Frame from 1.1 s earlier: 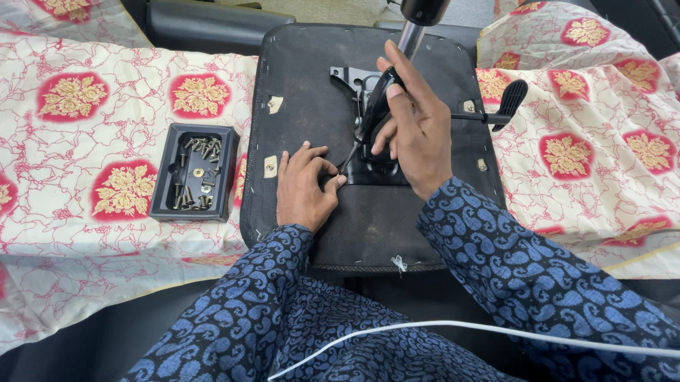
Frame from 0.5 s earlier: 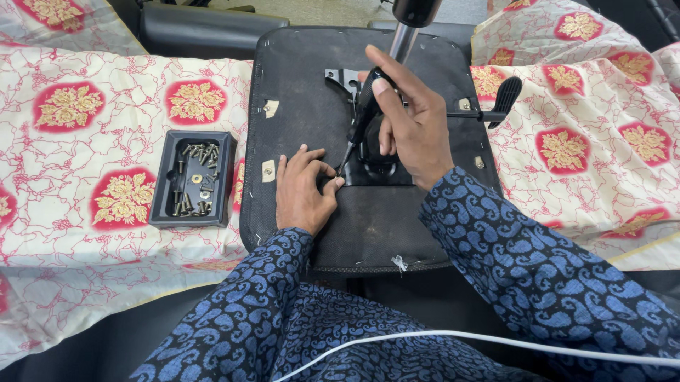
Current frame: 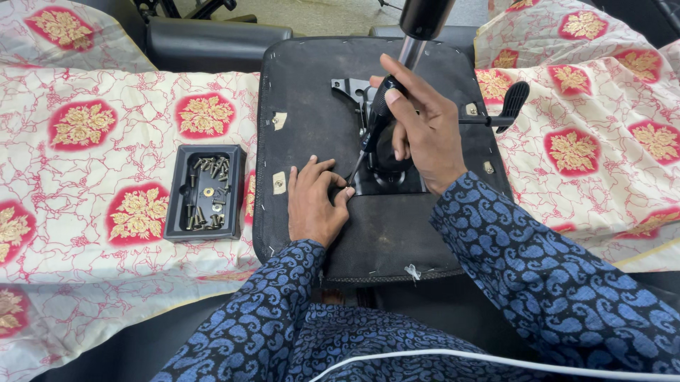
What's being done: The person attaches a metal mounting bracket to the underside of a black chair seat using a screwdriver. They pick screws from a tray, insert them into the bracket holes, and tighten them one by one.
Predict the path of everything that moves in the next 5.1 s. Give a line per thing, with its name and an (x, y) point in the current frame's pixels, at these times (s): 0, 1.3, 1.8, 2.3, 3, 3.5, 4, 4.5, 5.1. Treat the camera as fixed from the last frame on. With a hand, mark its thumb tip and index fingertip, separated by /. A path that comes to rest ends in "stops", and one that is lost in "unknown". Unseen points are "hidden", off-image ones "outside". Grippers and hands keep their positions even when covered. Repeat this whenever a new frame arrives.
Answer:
black-handled screwdriver: (373, 129) (368, 129) (369, 124) (375, 125) (373, 127) (373, 129) (373, 138) (501, 117) (521, 168)
right hand: (390, 97)/(384, 65) (385, 96)/(381, 67) (392, 92)/(386, 58) (396, 93)/(386, 67) (390, 98)/(386, 67) (387, 97)/(381, 71) (382, 113)/(384, 89) (589, 95)/(590, 89) (546, 191)/(535, 188)

